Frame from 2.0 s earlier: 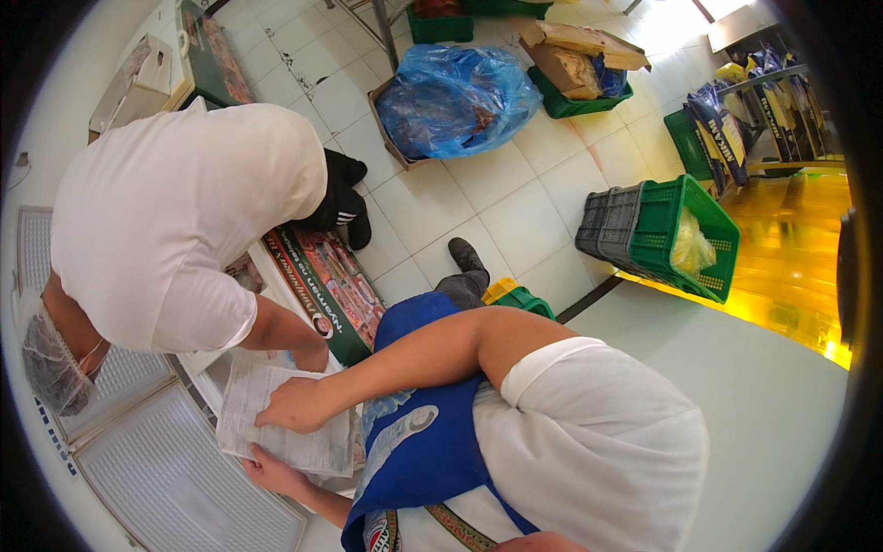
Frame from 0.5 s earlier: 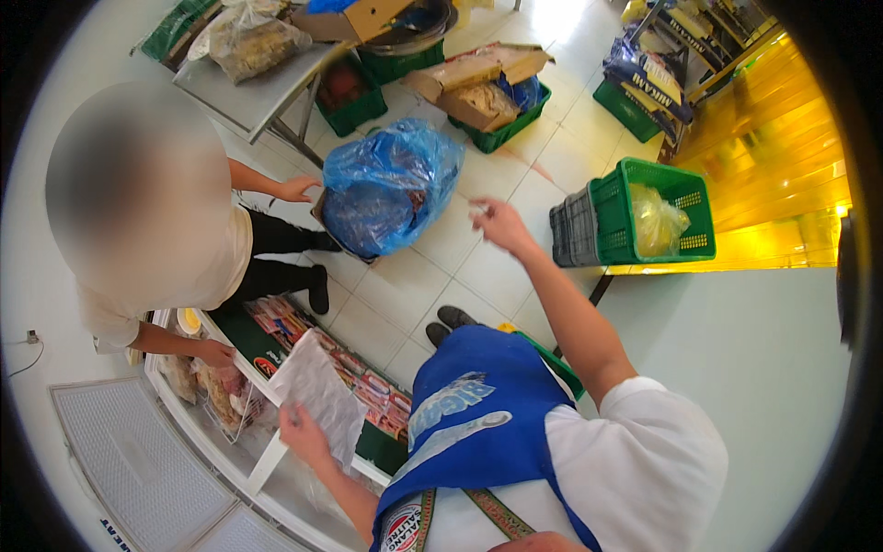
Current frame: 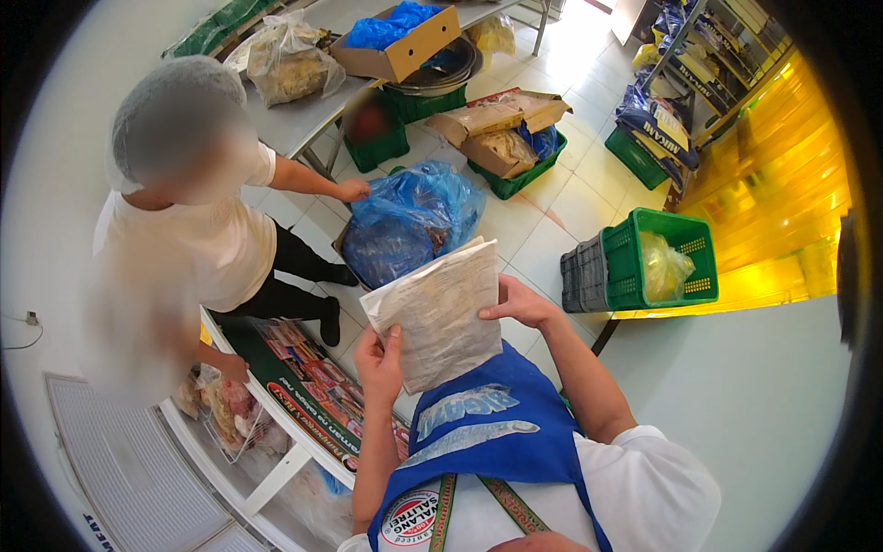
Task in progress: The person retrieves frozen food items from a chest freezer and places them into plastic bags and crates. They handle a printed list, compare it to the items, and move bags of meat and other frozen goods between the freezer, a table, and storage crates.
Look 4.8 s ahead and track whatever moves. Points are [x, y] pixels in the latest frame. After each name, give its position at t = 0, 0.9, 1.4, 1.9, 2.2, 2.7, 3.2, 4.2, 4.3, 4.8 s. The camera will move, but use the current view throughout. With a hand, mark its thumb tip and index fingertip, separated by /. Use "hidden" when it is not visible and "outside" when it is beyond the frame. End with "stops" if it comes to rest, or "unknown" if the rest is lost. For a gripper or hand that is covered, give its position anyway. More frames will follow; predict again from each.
printed paper sheets: [439, 315] [417, 208] [434, 196] [440, 192] [430, 239] [412, 255] [408, 160] [453, 296] [451, 336] [499, 467]
cardboard meat box with blue liner: [397, 40] [403, 3] [406, 8] [397, 15] [390, 12] [396, 3] outside [394, 21] stops
left hand: [398, 329]/[396, 315] [405, 224]/[404, 232] [427, 211]/[420, 216] [429, 214]/[422, 217] [426, 267]/[421, 269] [407, 272]/[402, 275] [400, 179]/[395, 188] [470, 320]/[468, 328] [479, 361]/[477, 368] [523, 474]/[520, 475]
right hand: [481, 315]/[466, 282] [380, 51]/[375, 40] [378, 49]/[376, 41] [377, 70]/[368, 66] [414, 41]/[400, 43] [425, 36]/[403, 27] [431, 22]/[412, 12] [408, 147]/[400, 148] [434, 215]/[422, 220] [401, 273]/[402, 273]

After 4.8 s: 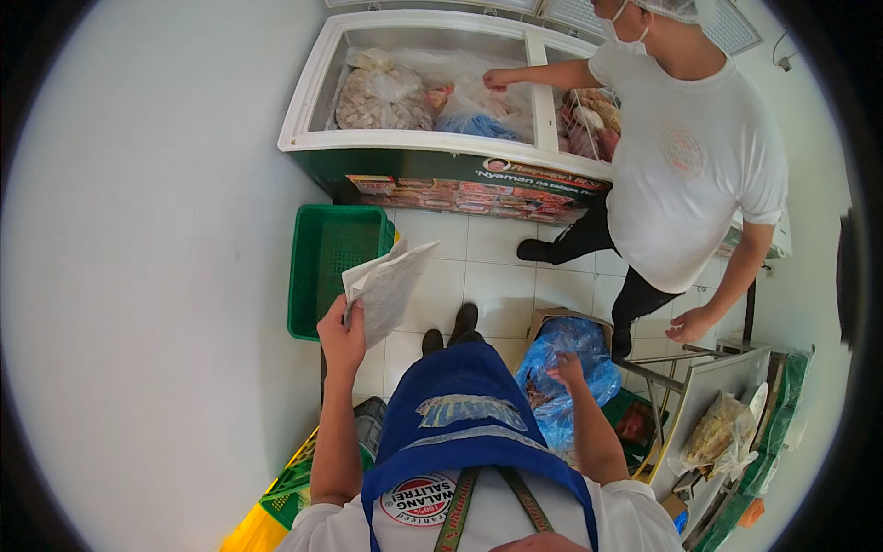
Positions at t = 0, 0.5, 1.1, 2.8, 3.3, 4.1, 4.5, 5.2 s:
printed paper sheets: [386, 290] [384, 180] [359, 119] [367, 118] [441, 141] [546, 205] [539, 262] [546, 395]
left hand: [358, 301]/[357, 294] [346, 183]/[343, 179] [320, 107]/[324, 104] [334, 97]/[340, 94] [441, 106]/[452, 104] [560, 187]/[567, 190] [563, 255]/[567, 257] [571, 397]/[573, 393]
right hand: [556, 356]/[553, 354] [538, 324]/[534, 322] [520, 282]/[521, 282] [489, 286]/[491, 283] [458, 384]/[459, 379] [366, 375]/[369, 372] [346, 361]/[350, 360] [340, 380]/[344, 377]

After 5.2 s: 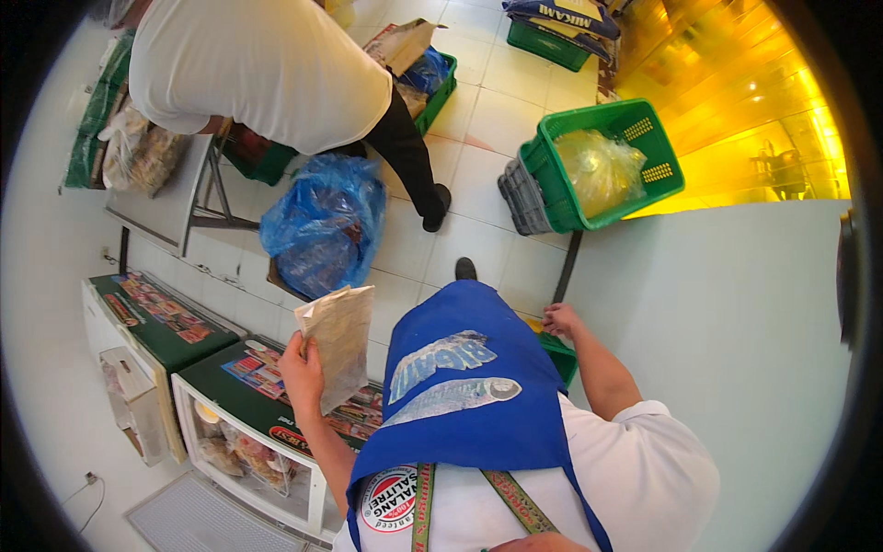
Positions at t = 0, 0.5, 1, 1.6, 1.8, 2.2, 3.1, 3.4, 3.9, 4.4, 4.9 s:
printed paper sheets: [338, 341] [375, 239] [409, 60] outside outside outside outside outside outside outside outside
left hand: [311, 340]/[309, 336] [348, 238]/[348, 229] [379, 73]/[380, 68] [409, 6]/[407, 6] outside outside outside outside outside outside outside
right hand: [546, 312]/[542, 309] [481, 195]/[475, 189] [521, 104]/[528, 104] [559, 64]/[557, 64] outside outside outside outside outside outside outside

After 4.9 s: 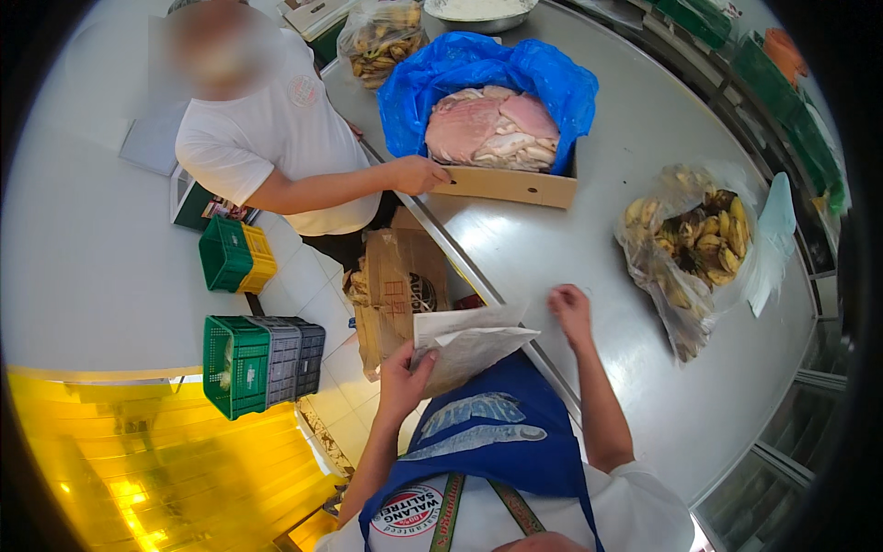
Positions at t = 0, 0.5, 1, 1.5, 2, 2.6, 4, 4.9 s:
printed paper sheets: [466, 346] [458, 317] [479, 321] [495, 319] [469, 330] [407, 368] [391, 382] [397, 372]
left hand: [431, 355]/[430, 343] [415, 321]/[403, 302] [420, 319]/[417, 310] [435, 315]/[426, 300] [431, 339]/[422, 329] [380, 378]/[375, 384] [384, 389]/[381, 396] [389, 377]/[385, 383]
right hand: [554, 294]/[554, 293] [497, 289]/[488, 274] [518, 300]/[513, 285] [535, 299]/[529, 285] [493, 300]/[490, 288] [498, 192]/[497, 170] [535, 128]/[533, 125] [540, 126]/[537, 122]

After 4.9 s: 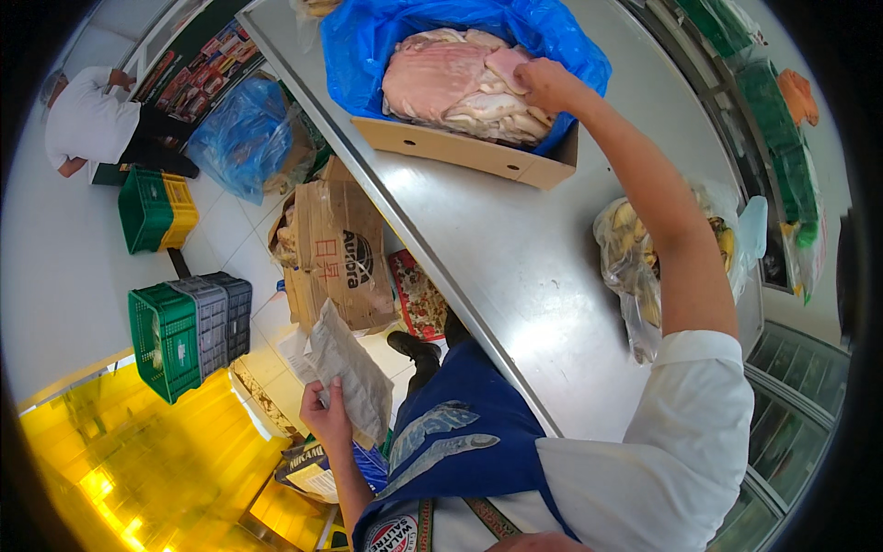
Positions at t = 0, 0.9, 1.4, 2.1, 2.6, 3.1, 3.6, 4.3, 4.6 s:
printed paper sheets: [345, 373] [347, 371] [335, 370] [345, 393] [346, 403] stops
small pink slab of pork: [510, 69] [549, 53] [528, 71] [529, 70] [537, 72] stops
left hand: [336, 379]/[332, 385] [332, 391]/[328, 397] [322, 385]/[318, 394] [325, 403]/[318, 401] [316, 408]/[308, 410] [319, 407]/[312, 409] [324, 407]/[316, 410] [319, 405]/[311, 410] [317, 406]/[311, 412]
right hand: [531, 89]/[527, 83] [566, 39]/[559, 28] [535, 95]/[533, 87] [525, 94]/[524, 89] [516, 88]/[528, 74] [515, 88]/[529, 72] [516, 88]/[530, 73] [517, 91]/[525, 74] [518, 98]/[516, 82]

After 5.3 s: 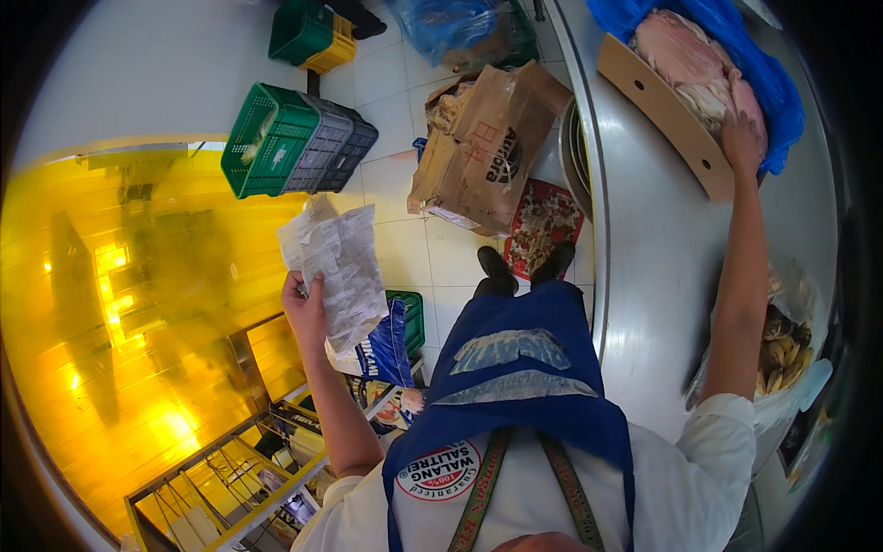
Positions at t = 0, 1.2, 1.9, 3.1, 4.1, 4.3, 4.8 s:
printed paper sheets: [338, 272] [333, 290] [301, 291] [245, 202] [254, 99] [244, 77] [269, 55]
left hand: [318, 276]/[314, 283] [318, 286]/[312, 293] [306, 286]/[302, 291] [236, 201]/[233, 206] [242, 112]/[239, 113] [242, 90]/[238, 92] [263, 64]/[260, 66]
right hand: [721, 113]/[735, 105] [727, 121]/[742, 114] [708, 136]/[727, 131] [444, 222]/[452, 228] [420, 180]/[421, 186] [430, 153]/[437, 160] [437, 103]/[440, 105]

